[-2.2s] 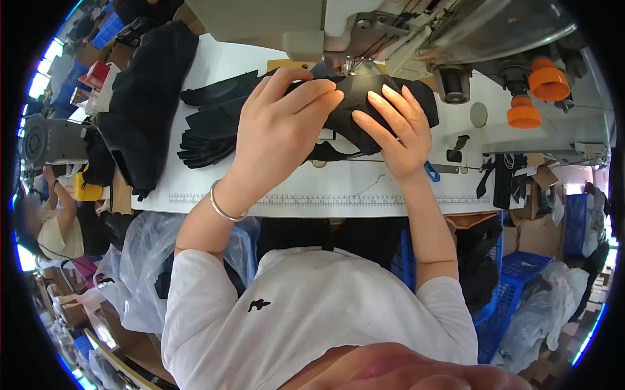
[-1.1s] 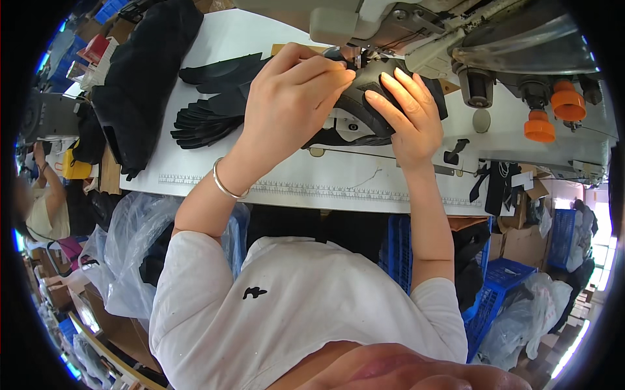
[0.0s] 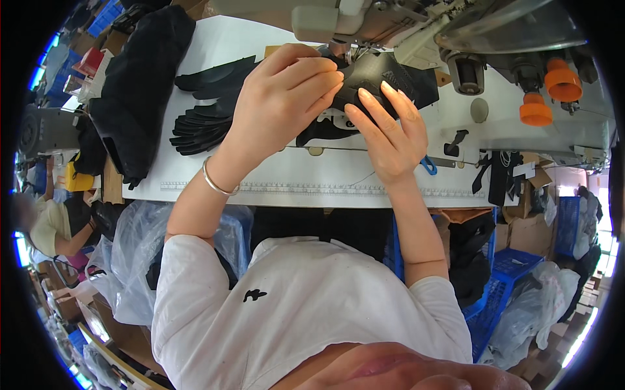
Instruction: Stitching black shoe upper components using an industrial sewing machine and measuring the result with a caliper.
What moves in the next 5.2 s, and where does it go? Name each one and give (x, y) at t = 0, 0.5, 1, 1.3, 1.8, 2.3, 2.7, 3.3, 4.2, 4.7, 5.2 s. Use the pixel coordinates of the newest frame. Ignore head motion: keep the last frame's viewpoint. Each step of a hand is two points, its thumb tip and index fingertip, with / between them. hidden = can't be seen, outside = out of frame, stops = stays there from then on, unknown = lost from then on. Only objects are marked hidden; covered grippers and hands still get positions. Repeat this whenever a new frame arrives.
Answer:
black shoe upper: (367, 81) (370, 76) (361, 84) (359, 98) (342, 112) (347, 117) (346, 115) (351, 117) (353, 107) (347, 99) (348, 95)
left hand: (329, 86)/(334, 76) (331, 81)/(330, 76) (337, 81)/(336, 78) (342, 88)/(343, 77) (313, 107)/(338, 83) (320, 115)/(338, 106) (319, 117)/(337, 106) (326, 115)/(335, 108) (330, 104)/(345, 87) (311, 97)/(334, 77) (322, 160)/(334, 70)
right hand: (354, 119)/(347, 106) (356, 116)/(351, 103) (373, 108)/(367, 96) (389, 87)/(375, 85) (360, 147)/(377, 101) (357, 139)/(367, 96) (357, 141)/(366, 98) (358, 141)/(368, 100) (366, 116)/(376, 79) (364, 103)/(374, 67) (360, 105)/(374, 66)

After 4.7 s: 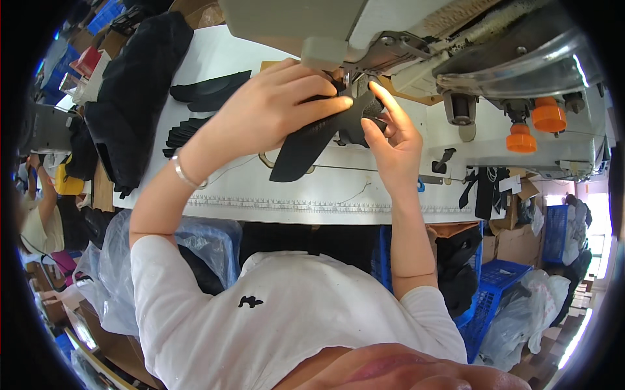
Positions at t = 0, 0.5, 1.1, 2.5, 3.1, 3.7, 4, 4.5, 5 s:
black shoe upper: (342, 119) (344, 116) (345, 96) (342, 91) (338, 90) (338, 90) (332, 99) (320, 106) (323, 99)
left hand: (308, 117)/(331, 98) (318, 180)/(332, 92) (339, 129)/(352, 109) (345, 124)/(354, 102) (340, 120)/(350, 101) (342, 119)/(351, 102) (370, 137)/(358, 108) (355, 111)/(356, 105) (350, 109)/(352, 104)
right hand: (358, 123)/(368, 87) (353, 125)/(368, 87) (353, 127)/(369, 92) (359, 120)/(371, 96) (356, 121)/(377, 87) (359, 120)/(368, 95) (396, 127)/(409, 96) (376, 81)/(381, 61) (379, 75)/(383, 66)

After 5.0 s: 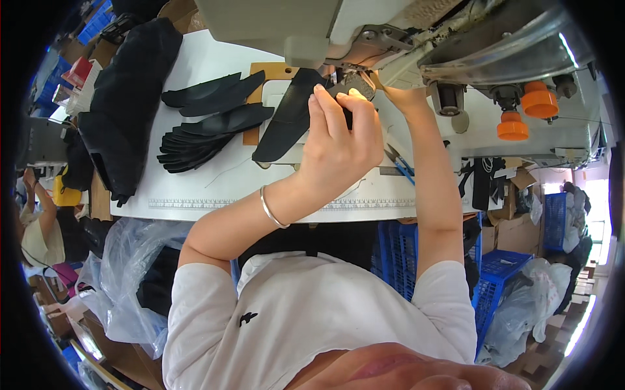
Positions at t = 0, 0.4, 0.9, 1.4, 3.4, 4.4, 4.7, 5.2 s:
black shoe upper: (314, 97) (309, 95) (302, 88) (317, 87) (346, 110) (329, 110) (328, 107) (332, 112)
left hand: (341, 106)/(343, 101) (343, 111)/(336, 103) (335, 111)/(333, 101) (316, 114)/(334, 95) (311, 112)/(321, 97) (296, 94)/(314, 83) (292, 90)/(316, 78) (293, 91)/(314, 76)
right hand: (370, 71)/(374, 62) (388, 72)/(385, 64) (383, 89)/(383, 78) (383, 93)/(384, 85) (389, 126)/(362, 91) (372, 133)/(356, 93) (369, 121)/(359, 86) (372, 117)/(358, 83)

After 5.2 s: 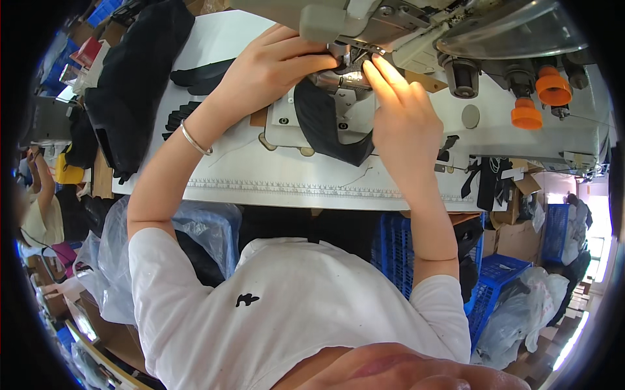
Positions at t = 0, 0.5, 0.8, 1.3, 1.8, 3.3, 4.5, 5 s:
left hand: (304, 72)/(326, 59) (328, 97)/(338, 84) (330, 97)/(338, 86) (335, 96)/(336, 89) (336, 94)/(340, 88) (323, 93)/(333, 84) (325, 106)/(340, 86) (327, 107)/(344, 86)
right hand: (382, 104)/(370, 69) (382, 76)/(392, 55) (380, 73)/(388, 58) (376, 70)/(388, 59) (375, 71)/(382, 54) (380, 76)/(391, 62) (368, 100)/(367, 72) (367, 102)/(366, 72)

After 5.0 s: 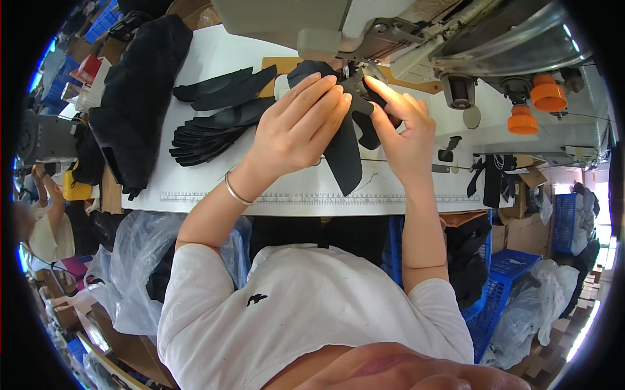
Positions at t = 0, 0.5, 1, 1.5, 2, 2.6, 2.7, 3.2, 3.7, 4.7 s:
black shoe upper: (350, 113) (343, 114) (345, 113) (347, 114) (353, 113) (355, 111) (354, 111) (337, 109) (337, 110) (341, 106)
left hand: (330, 118)/(345, 96) (334, 115)/(345, 93) (334, 111)/(348, 94) (329, 115)/(343, 104) (337, 121)/(348, 106) (336, 116)/(347, 102) (334, 114)/(346, 101) (320, 113)/(339, 98) (320, 108)/(339, 97) (325, 145)/(345, 98)
right hand: (368, 110)/(365, 80) (358, 110)/(359, 81) (360, 109)/(355, 82) (363, 111)/(357, 81) (370, 114)/(366, 80) (368, 112)/(365, 82) (366, 113)/(365, 82) (350, 117)/(360, 79) stops

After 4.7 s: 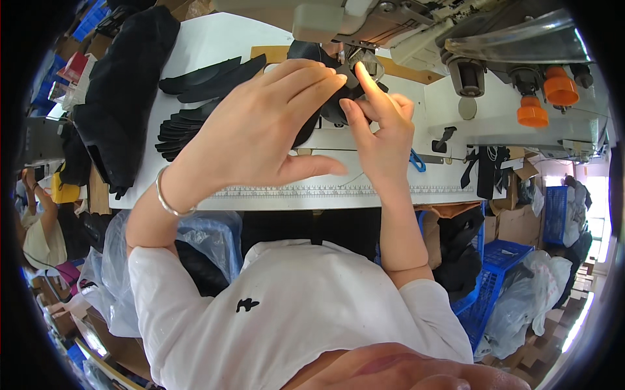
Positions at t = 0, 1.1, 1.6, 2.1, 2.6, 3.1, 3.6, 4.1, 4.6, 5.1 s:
black shoe upper: (334, 94) (340, 71) (341, 73) (340, 71) (334, 74) (336, 72) (345, 77) (345, 81) (342, 90) (340, 92)
left hand: (317, 135)/(339, 85) (324, 95)/(332, 80) (322, 94)/(332, 81) (323, 97)/(334, 83) (339, 103)/(341, 83) (330, 99)/(339, 79) (325, 93)/(333, 73) (323, 90)/(330, 74) (323, 79)/(324, 67) (322, 81)/(323, 67)
right hand: (342, 105)/(354, 67) (337, 102)/(358, 62) (336, 102)/(356, 61) (337, 106)/(355, 63) (369, 102)/(356, 64) (368, 102)/(354, 63) (361, 98)/(352, 63) (364, 105)/(352, 67) (369, 100)/(352, 62) (359, 99)/(356, 65)

